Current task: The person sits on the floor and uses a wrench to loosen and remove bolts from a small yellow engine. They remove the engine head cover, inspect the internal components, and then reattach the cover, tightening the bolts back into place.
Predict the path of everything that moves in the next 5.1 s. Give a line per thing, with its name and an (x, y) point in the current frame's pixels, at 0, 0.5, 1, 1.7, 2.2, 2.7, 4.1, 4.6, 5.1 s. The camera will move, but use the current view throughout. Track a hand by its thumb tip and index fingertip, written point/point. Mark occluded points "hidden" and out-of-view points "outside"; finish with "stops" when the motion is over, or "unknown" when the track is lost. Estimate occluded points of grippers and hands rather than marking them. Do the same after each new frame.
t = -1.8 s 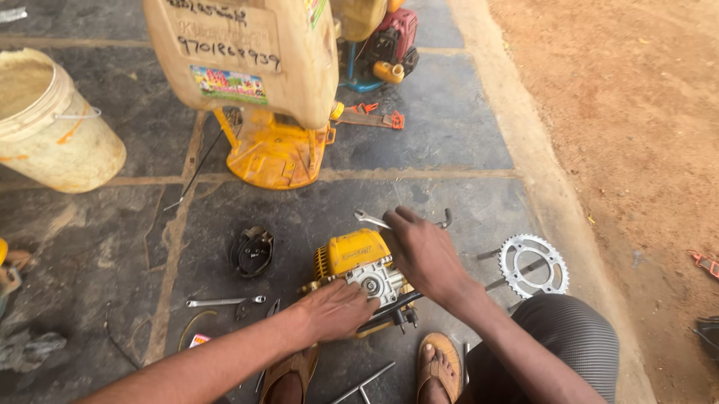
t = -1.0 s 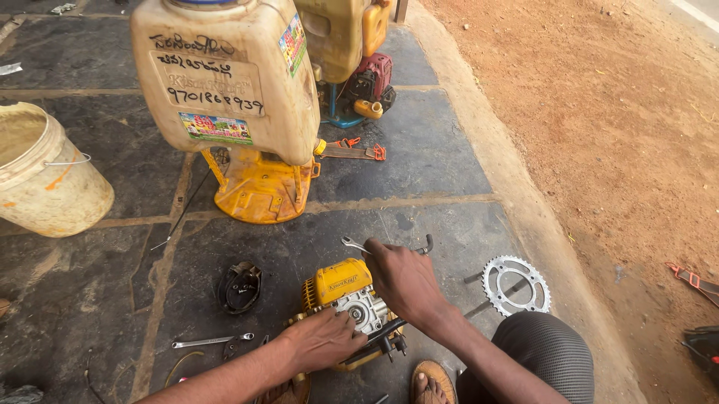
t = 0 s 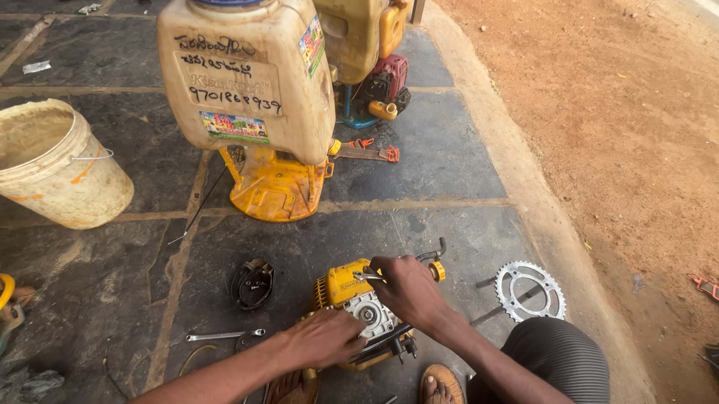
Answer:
small steel wrench: (372, 276) hidden hidden hidden hidden hidden (482, 263) (472, 285) (458, 287)
square silver engine cover: (368, 315) (360, 324) (360, 328) (361, 333) (366, 324) (385, 284) (447, 321) (431, 347) (413, 343)
small yellow engine with brass pump: (361, 309) (355, 309) (357, 308) (356, 311) (352, 310) (356, 305) (334, 293) stops
left hand: (363, 338)/(344, 342) (333, 317)/(318, 322) (322, 328)/(317, 334) (327, 331)/(318, 338) (321, 332)/(318, 340) (328, 324)/(321, 327) (379, 378)/(411, 334) (383, 397)/(420, 341) outside/(431, 332)
right hand: (375, 276)/(372, 273) (368, 354)/(344, 298) (385, 329)/(355, 299) (377, 342)/(350, 309) (376, 349)/(357, 299) (381, 317)/(361, 258) (483, 358)/(449, 274) (481, 394)/(440, 303) (462, 397)/(414, 294)

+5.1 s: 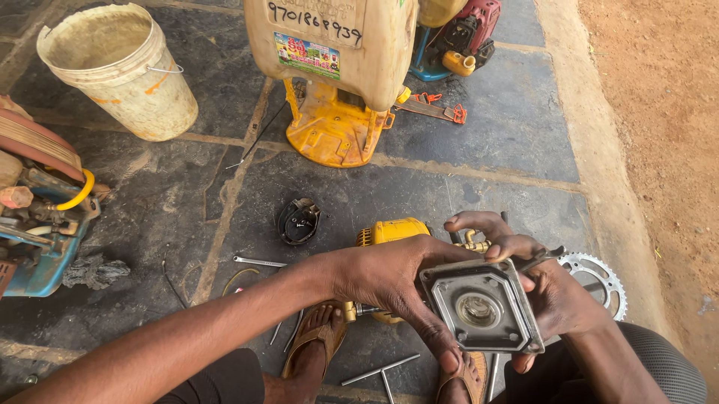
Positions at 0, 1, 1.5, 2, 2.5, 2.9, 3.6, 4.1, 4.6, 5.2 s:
small steel wrench: (543, 258) (544, 262) (539, 252) hidden hidden hidden (425, 241) (439, 268) (444, 245) (465, 248)
square silver engine cover: (480, 307) (472, 299) (477, 297) (421, 277) (405, 267) (405, 268) (407, 262) stops
small yellow engine with brass pump: (398, 241) (398, 241) (398, 241) (391, 261) (387, 258) (390, 259) (392, 258) (401, 254) stops
left hand: (444, 362)/(502, 300) (419, 379)/(440, 319) (407, 368)/(409, 315) (343, 289)/(342, 275) (346, 289)/(346, 279) (347, 290)/(347, 280) (342, 289)/(344, 283) (337, 292)/(339, 287) (336, 296)/(338, 287) (333, 286)/(340, 284)
right hand: (524, 371)/(490, 257) (510, 357)/(496, 257) (521, 358)/(485, 246) (428, 308)/(399, 249) (415, 303)/(391, 248) (410, 300)/(385, 246) (417, 271)/(402, 240) (451, 270)/(441, 255) (454, 266)/(451, 245) (472, 268)/(472, 260)

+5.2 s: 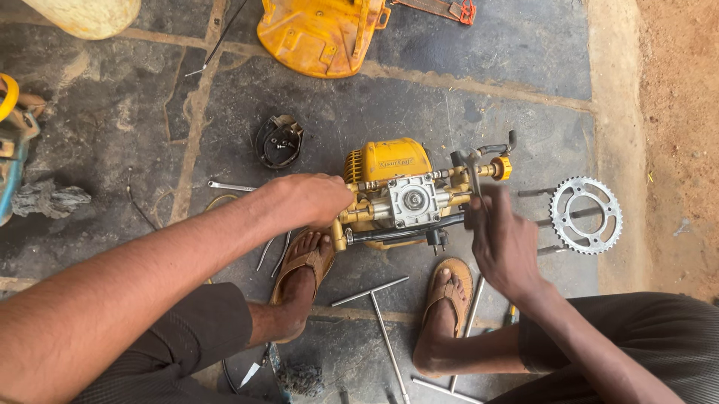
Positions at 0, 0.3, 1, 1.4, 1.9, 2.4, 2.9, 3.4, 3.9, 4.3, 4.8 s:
small steel wrench: (474, 182) (459, 231) (438, 236) (436, 232) (433, 227) (430, 223) (519, 252) (470, 225) (478, 216) (485, 207) (505, 215)
left hand: (320, 221)/(327, 218) (333, 214)/(347, 200) (326, 223)/(337, 215) (324, 228)/(337, 218) (319, 231)/(329, 222) (320, 229)/(327, 223) (329, 227)/(333, 220) (341, 205)/(352, 190) (337, 211)/(351, 195) (345, 207)/(357, 200) (390, 179)/(383, 177)
right hand: (480, 205)/(480, 196) (464, 255)/(465, 244) (462, 267)/(446, 246) (479, 246)/(469, 231) (469, 247)/(454, 235) (463, 255)/(456, 251) (519, 234)/(508, 219) (476, 234)/(464, 219) (478, 246)/(472, 244) (486, 229)/(485, 233) (497, 211)/(495, 212)

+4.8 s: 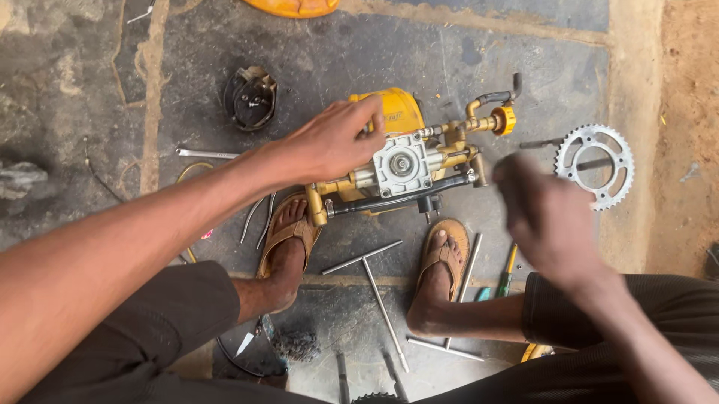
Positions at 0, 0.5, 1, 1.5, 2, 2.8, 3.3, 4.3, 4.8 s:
small steel wrench: (511, 180) (468, 139) (451, 152) (454, 157) (451, 159) (451, 163) (449, 165) (451, 170) (450, 172)
left hand: (379, 141)/(372, 139) (374, 143)/(370, 131) (358, 153)/(371, 137) (367, 158)/(373, 145) (364, 157)/(375, 149) (356, 148)/(368, 149) (364, 151)/(367, 143) (368, 148)/(351, 138) (360, 144)/(347, 139)
right hand: (501, 175)/(500, 176) (497, 181)/(502, 184) (482, 189)/(493, 189) (481, 189)/(489, 182) (480, 187)/(485, 180) (480, 189)/(487, 182) (478, 191)/(484, 181) (484, 196)/(486, 186) (484, 195)/(490, 191)

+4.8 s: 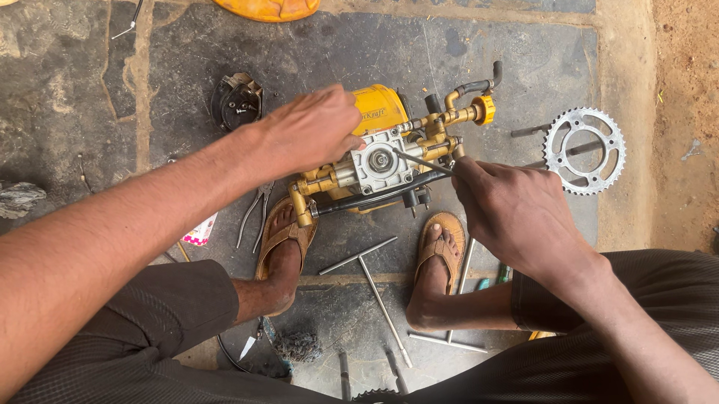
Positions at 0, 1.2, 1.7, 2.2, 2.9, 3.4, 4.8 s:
small steel wrench: (426, 164) (374, 267) stops
square silver engine cover: (381, 160) (386, 168) (397, 162) (396, 163) (402, 164) (384, 170) (380, 174)
small yellow engine with brass pump: (374, 147) (370, 150) (367, 147) (369, 147) (367, 154) (361, 153) (367, 161)
left hand: (345, 142)/(332, 138) (311, 135)/(323, 134) (303, 152)/(312, 152) (308, 165)/(315, 159) (304, 168)/(300, 154) (295, 180)/(276, 170) (301, 156)/(308, 144)
right hand: (463, 185)/(470, 182) (374, 144)/(367, 139) (384, 135)/(384, 138) (385, 130)/(378, 127) (407, 138)/(375, 125) (380, 152)/(364, 129) (369, 142)/(378, 156)

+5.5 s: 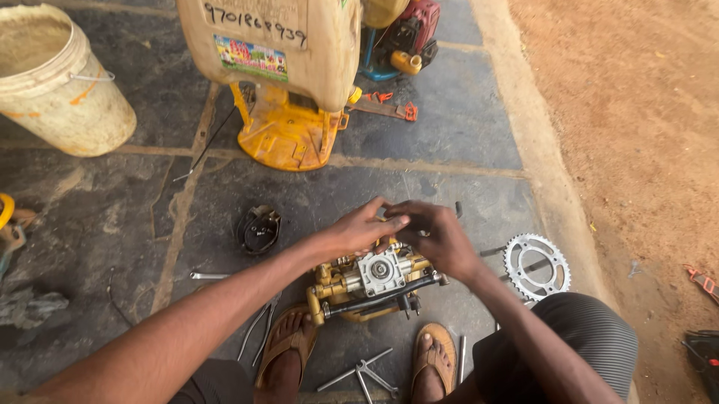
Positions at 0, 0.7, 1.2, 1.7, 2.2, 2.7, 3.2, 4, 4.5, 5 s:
left hand: (405, 222)/(394, 220) (358, 273)/(363, 252) (367, 286)/(363, 252) (368, 296)/(369, 239) (371, 297)/(371, 237) (371, 296)/(373, 233) (372, 296)/(372, 239) (369, 303)/(369, 241) stops
right hand: (394, 236)/(387, 216) (398, 243)/(391, 240) (401, 239)/(401, 241) (408, 237)/(399, 232) (398, 243)/(397, 239) (385, 239)/(402, 244) (399, 241)/(395, 238) (400, 243)/(400, 243) (396, 245)/(400, 250) (390, 245)/(396, 250)

